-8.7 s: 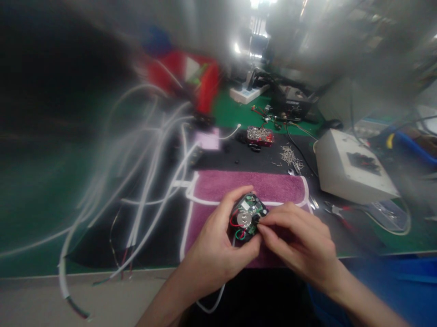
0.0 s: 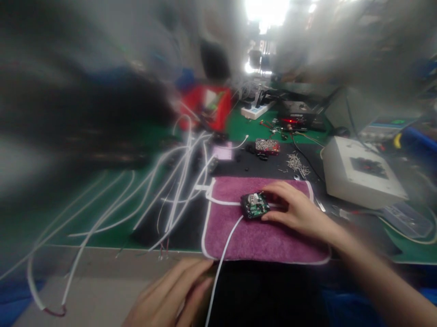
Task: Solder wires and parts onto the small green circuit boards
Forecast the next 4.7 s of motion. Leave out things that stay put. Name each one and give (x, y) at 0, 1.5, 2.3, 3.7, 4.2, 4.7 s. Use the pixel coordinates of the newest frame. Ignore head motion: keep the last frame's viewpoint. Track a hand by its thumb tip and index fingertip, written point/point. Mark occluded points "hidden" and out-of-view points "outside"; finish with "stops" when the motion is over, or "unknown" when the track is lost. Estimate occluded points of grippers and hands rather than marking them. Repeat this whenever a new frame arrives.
black-handled soldering iron: hidden hidden hidden (320, 105) (319, 143) (319, 202)
thin silver solder wire: hidden hidden (112, 270) hidden (215, 200) (215, 195)
left hand: (202, 286)/(214, 266) (228, 213)/(237, 200) (112, 212)/(123, 218) unknown
right hand: (263, 217)/(260, 193) (261, 216)/(261, 194) (262, 242)/(255, 224) (304, 96)/(307, 100) unknown

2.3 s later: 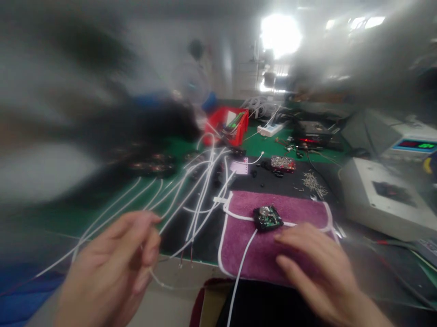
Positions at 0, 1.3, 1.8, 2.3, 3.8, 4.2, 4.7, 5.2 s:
black-handled soldering iron: hidden (336, 126) (338, 164) (339, 225) (315, 235) (319, 227) (310, 227) (309, 227)
thin silver solder wire: (152, 268) hidden (232, 212) (235, 208) (240, 211) (238, 210) (241, 212) (241, 212)
right hand: (282, 260)/(275, 241) (320, 118)/(323, 122) unknown

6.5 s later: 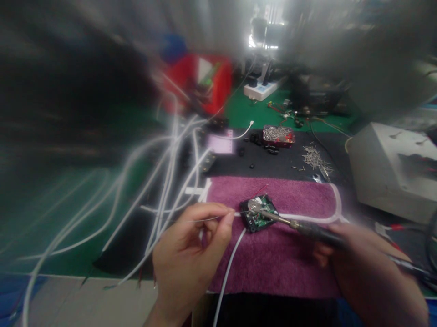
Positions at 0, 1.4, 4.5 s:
black-handled soldering iron: (319, 233) (349, 209) (317, 241)
thin silver solder wire: (220, 217) hidden (138, 211)
left hand: (225, 216)/(227, 214) (258, 194)/(261, 184) (231, 220)/(244, 212)
right hand: (352, 246)/(333, 232) (369, 231)/(360, 205) (354, 262)/(334, 244)

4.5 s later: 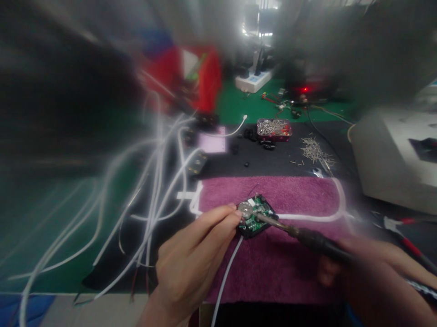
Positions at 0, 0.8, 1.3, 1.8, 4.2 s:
black-handled soldering iron: (320, 243) (329, 240) (339, 224) (298, 214) hidden
left hand: (225, 226)/(237, 217) (226, 226)/(237, 219) (227, 226)/(238, 218) (234, 212)/(238, 198) (233, 221)/(243, 215)
right hand: (363, 268)/(339, 246) (363, 265)/(336, 250) (376, 258)/(345, 229) (268, 248)/(283, 210) unknown

